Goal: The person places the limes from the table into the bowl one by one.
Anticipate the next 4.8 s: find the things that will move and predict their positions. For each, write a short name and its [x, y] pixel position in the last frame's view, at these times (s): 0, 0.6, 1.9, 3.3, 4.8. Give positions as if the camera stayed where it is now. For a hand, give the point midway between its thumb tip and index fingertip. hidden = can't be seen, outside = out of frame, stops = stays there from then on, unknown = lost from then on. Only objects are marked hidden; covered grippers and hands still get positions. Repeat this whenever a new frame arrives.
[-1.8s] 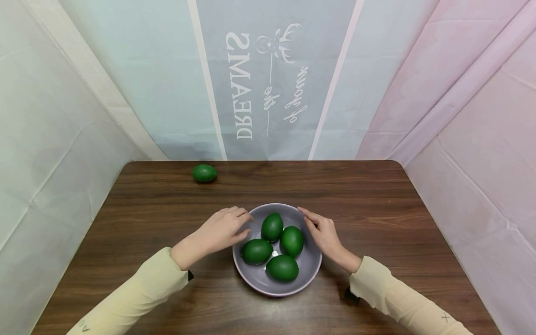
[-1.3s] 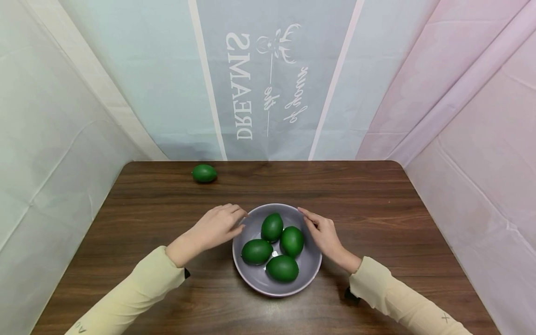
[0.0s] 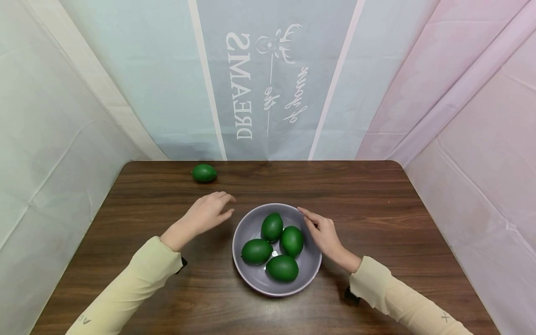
left hand: [236, 207] [231, 202] [223, 191] [215, 178] [212, 172]

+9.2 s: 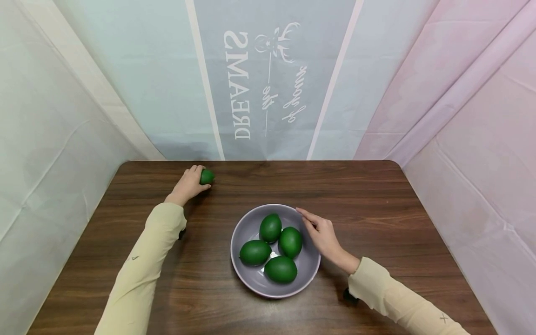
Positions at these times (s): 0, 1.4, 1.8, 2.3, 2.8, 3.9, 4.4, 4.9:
green lime: [204, 176] [208, 179] [209, 180] [212, 183] [216, 185] [219, 194] [220, 200] [222, 205]
left hand: [209, 177] [214, 180] [216, 182] [219, 184] [222, 186] [227, 196] [228, 202] [230, 208]

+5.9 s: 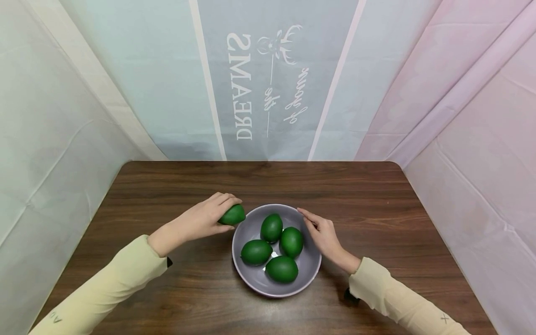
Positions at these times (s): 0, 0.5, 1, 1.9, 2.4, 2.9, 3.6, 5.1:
green lime: [232, 214] [236, 220] [242, 227] [250, 236] [255, 243] [259, 251] [263, 262] [261, 271]
left hand: [240, 217] [244, 224] [250, 231] [259, 240] [264, 246] [268, 255] [273, 268] [274, 267]

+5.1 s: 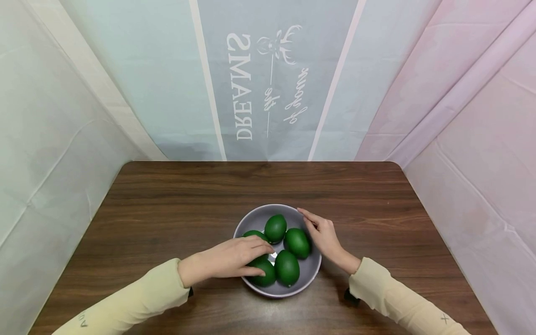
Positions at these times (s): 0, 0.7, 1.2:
left hand: [273, 267] [270, 242] unknown

